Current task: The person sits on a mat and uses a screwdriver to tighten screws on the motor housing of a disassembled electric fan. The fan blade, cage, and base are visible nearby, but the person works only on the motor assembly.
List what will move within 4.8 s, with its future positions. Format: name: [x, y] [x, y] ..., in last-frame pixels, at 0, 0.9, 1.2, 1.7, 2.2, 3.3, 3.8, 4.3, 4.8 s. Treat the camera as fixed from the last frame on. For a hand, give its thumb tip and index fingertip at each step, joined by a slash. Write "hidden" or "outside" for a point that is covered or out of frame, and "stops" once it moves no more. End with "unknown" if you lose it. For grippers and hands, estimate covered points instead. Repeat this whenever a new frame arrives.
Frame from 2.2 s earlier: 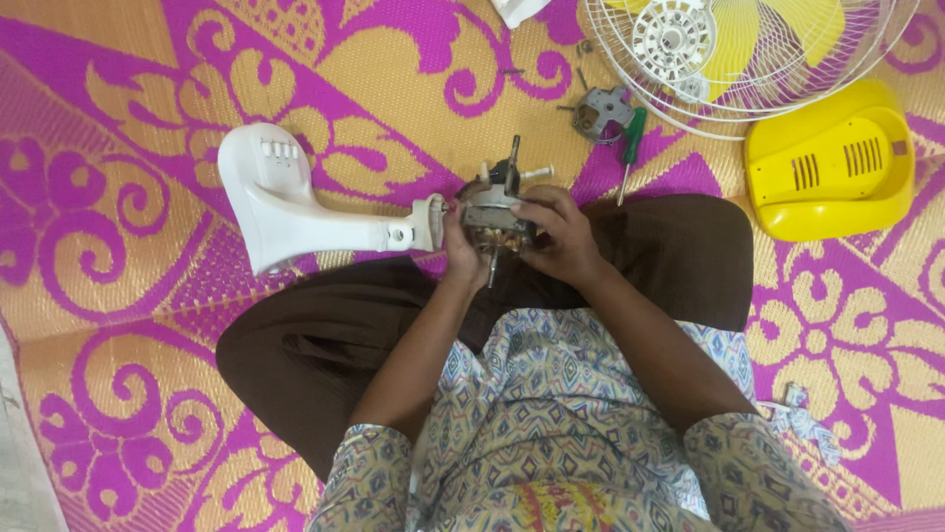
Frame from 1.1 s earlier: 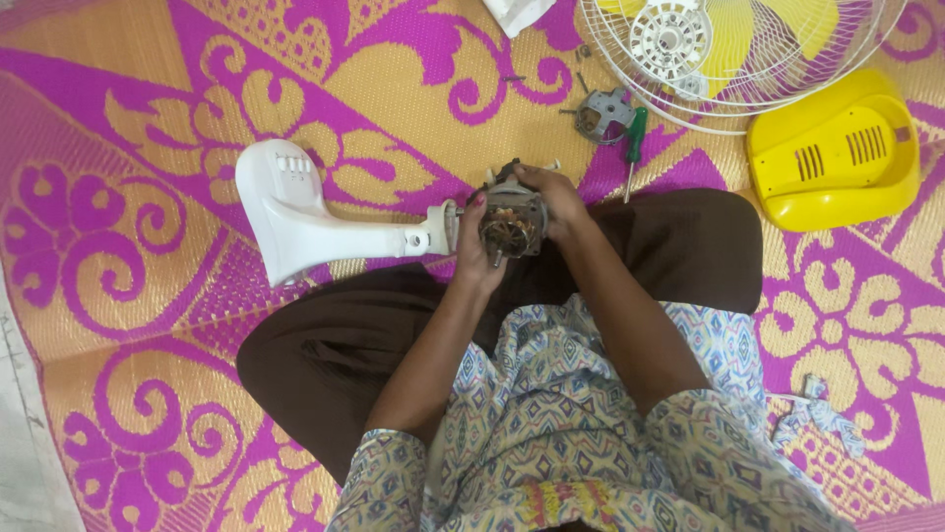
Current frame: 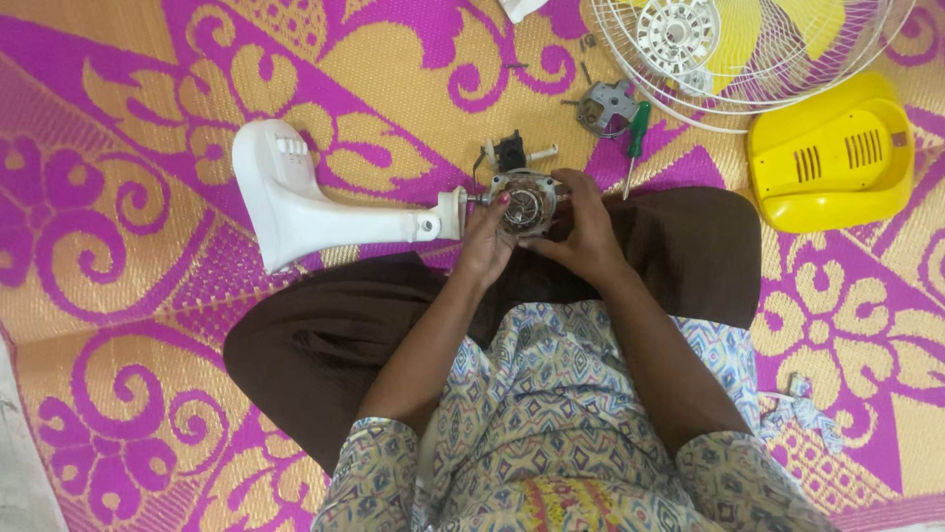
metal fan motor: [523, 204] [488, 186] [483, 188] [481, 190] [483, 190] [480, 179] stops
white plastic fan stand: [310, 214] [250, 242] [256, 221] [250, 216] stops
grey metal motor end cover: [607, 109] [607, 109] [607, 109] [614, 116] [583, 126] [479, 212] [479, 207] stops
left hand: [504, 196]/[524, 189] [472, 178]/[479, 168] [468, 177]/[478, 173] [470, 180]/[474, 176] [467, 184]/[467, 180] [466, 188]/[463, 180] [466, 189]/[464, 175] [464, 187]/[467, 174] [466, 184]/[472, 177]
right hand: [526, 243]/[554, 171] [505, 220]/[517, 150] [519, 226]/[530, 156] [617, 142]/[640, 96] [593, 151]/[609, 129] [510, 227]/[507, 196] [505, 224]/[509, 193] [501, 221]/[508, 189] [497, 219]/[505, 188]

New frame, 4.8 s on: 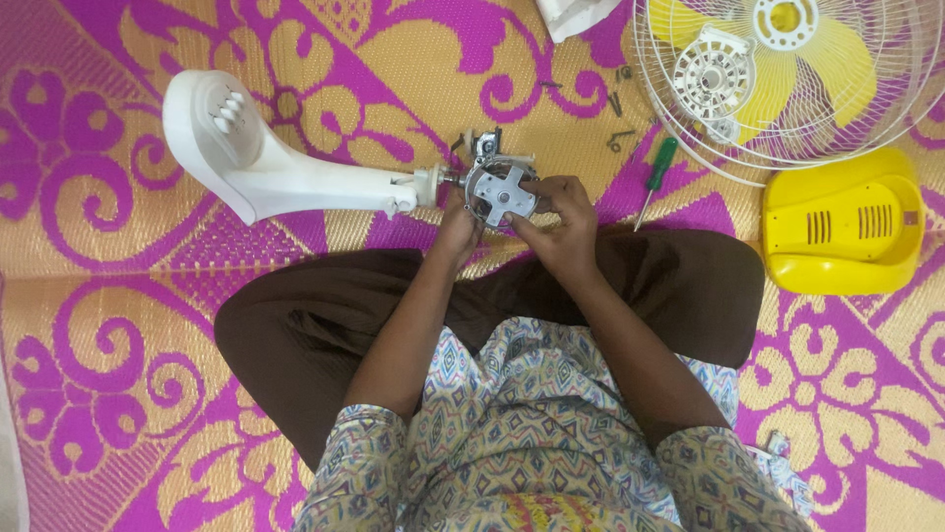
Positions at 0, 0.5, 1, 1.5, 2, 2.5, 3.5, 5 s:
metal fan motor: [498, 185] [499, 187] [503, 188] [501, 188] [500, 186] [496, 193] [500, 205] [504, 192]
white plastic fan stand: [269, 173] [268, 176] [274, 175] [272, 175] [276, 174] [272, 179] [293, 139] [288, 149]
grey metal motor end cover: [502, 195] [502, 195] [505, 197] [505, 198] [504, 196] [500, 203] [500, 222] [508, 197]
left hand: [482, 184]/[489, 179] [460, 172]/[490, 167] [489, 188]/[484, 181] [487, 193]/[485, 188] [492, 196]/[487, 185] [492, 199]/[494, 185] [482, 250]/[486, 175] [498, 195]/[495, 183]
right hand: [511, 216]/[525, 187] [516, 212]/[533, 182] [519, 213]/[549, 180] [518, 218]/[538, 196] [516, 216]/[535, 197] [522, 211]/[539, 181] [506, 257]/[529, 185] [535, 190]/[525, 182]

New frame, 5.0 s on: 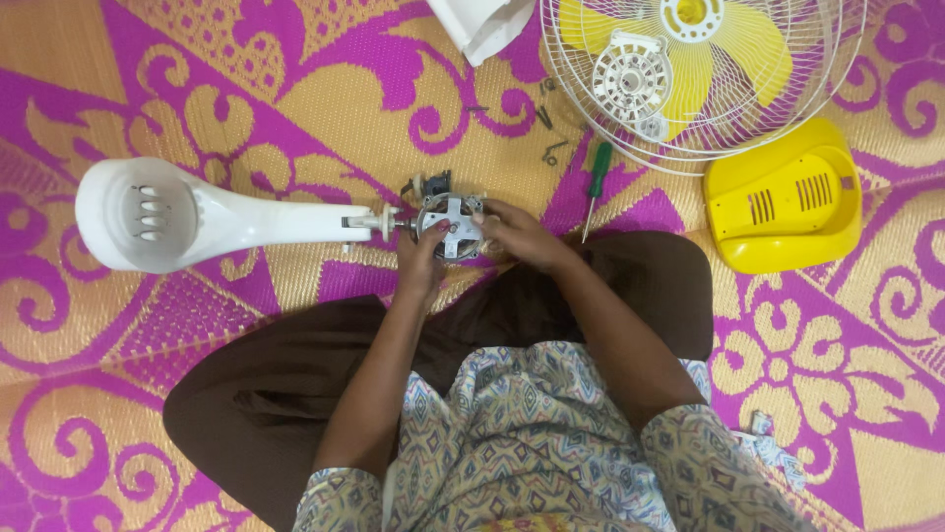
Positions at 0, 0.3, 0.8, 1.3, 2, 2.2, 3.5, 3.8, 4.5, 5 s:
grey metal motor end cover: [452, 229] [455, 227] [448, 225] [448, 217] [447, 219] [446, 220] [451, 218] [451, 220] [453, 223] [454, 202]
green-handled screwdriver: [596, 183] [596, 183] [596, 183] [596, 183] [596, 183] [596, 183] [596, 183] [596, 183] [588, 170] [567, 167]
small dark screw: [558, 145] [558, 145] [558, 145] [552, 164] [470, 204] [467, 204] [469, 204] [469, 199] hidden hidden
left hand: [445, 226]/[441, 213] [447, 225]/[441, 211] [438, 223]/[435, 207] [437, 216]/[426, 203] [436, 218]/[427, 210] [436, 220]/[435, 207] [411, 214]/[434, 200] [433, 217]/[437, 206] [437, 222]/[425, 215] [420, 198]/[441, 191]
right hand: [480, 215]/[472, 207] [561, 140]/[557, 122] [568, 144]/[560, 136] [559, 162]/[567, 150] [482, 207]/[482, 198] [480, 207]/[480, 199] [478, 214]/[472, 198] [484, 206]/[477, 193] [580, 165]/[601, 142] [568, 162]/[581, 133]

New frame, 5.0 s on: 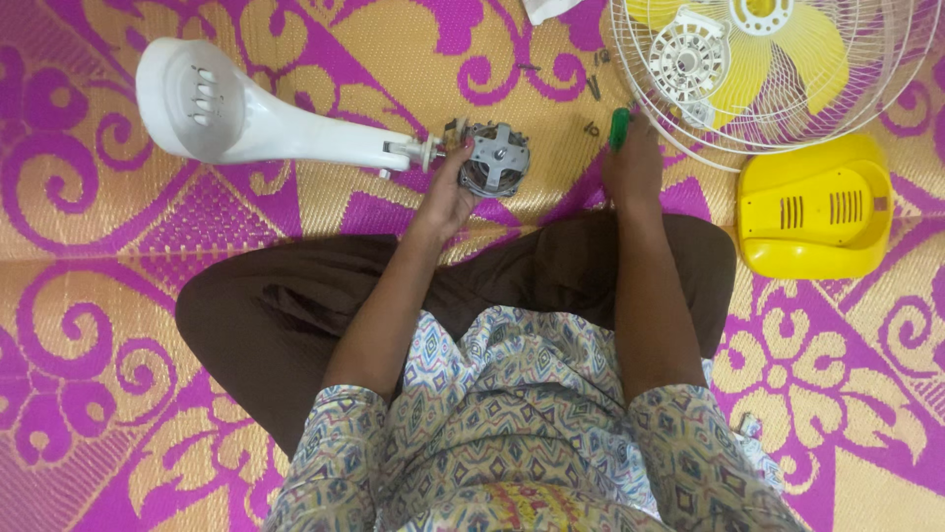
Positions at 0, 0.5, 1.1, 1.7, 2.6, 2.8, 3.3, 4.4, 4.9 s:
grey metal motor end cover: [498, 157] [496, 136] [498, 136] [490, 158] stops
green-handled screwdriver: [617, 140] [607, 152] [602, 151] [582, 125] [593, 122] [583, 121] [580, 121] [574, 125] [572, 126]
left hand: [468, 144]/[485, 145] [464, 123]/[486, 122] [467, 125]/[485, 127] [476, 145]/[489, 143] [477, 146]/[487, 140] [477, 145]/[484, 137] [482, 145]/[486, 145] stops
right hand: [614, 141]/[633, 113] [598, 160]/[632, 114] [596, 162]/[621, 112] [582, 133]/[625, 92] [593, 143]/[657, 110] [586, 144]/[641, 115] [584, 144]/[637, 112] [577, 143]/[623, 117] [577, 146]/[624, 119]

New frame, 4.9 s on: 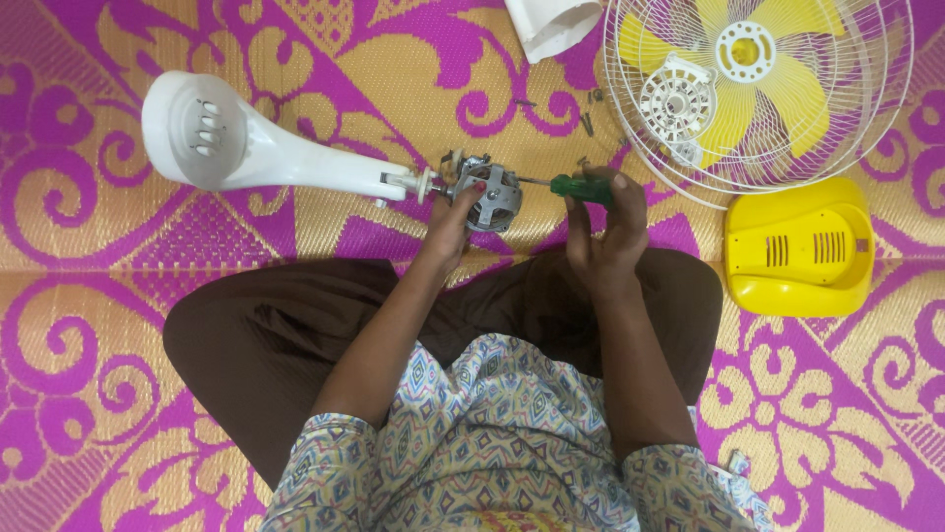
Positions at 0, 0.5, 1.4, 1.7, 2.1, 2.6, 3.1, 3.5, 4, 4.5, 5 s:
green-handled screwdriver: [567, 185] [566, 173] [566, 157] [580, 165] [571, 159] [563, 170] [564, 183] [569, 167] [573, 161] [574, 170] [578, 175]
right hand: [572, 196]/[617, 178] [556, 173]/[592, 139] [544, 126]/[586, 126] [586, 154]/[592, 141] [586, 165]/[585, 127] [566, 169]/[582, 141] [536, 180]/[589, 174] [587, 143]/[574, 145] [590, 158]/[582, 143] [621, 162]/[593, 140] [548, 172]/[578, 160]

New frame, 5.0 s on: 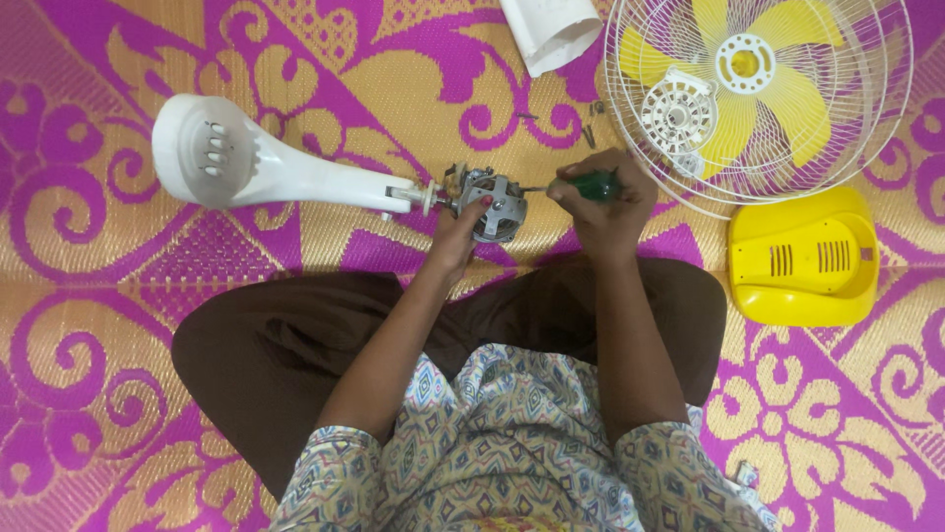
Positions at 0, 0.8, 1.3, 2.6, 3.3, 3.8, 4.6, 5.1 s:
green-handled screwdriver: [576, 186] [552, 163] [574, 181] stops
right hand: [546, 184]/[575, 172] [565, 163]/[554, 135] [548, 170]/[587, 164] [582, 189]/[590, 137] [578, 181]/[586, 142] [567, 161]/[602, 160] [565, 163]/[580, 151] [583, 171]/[611, 176]

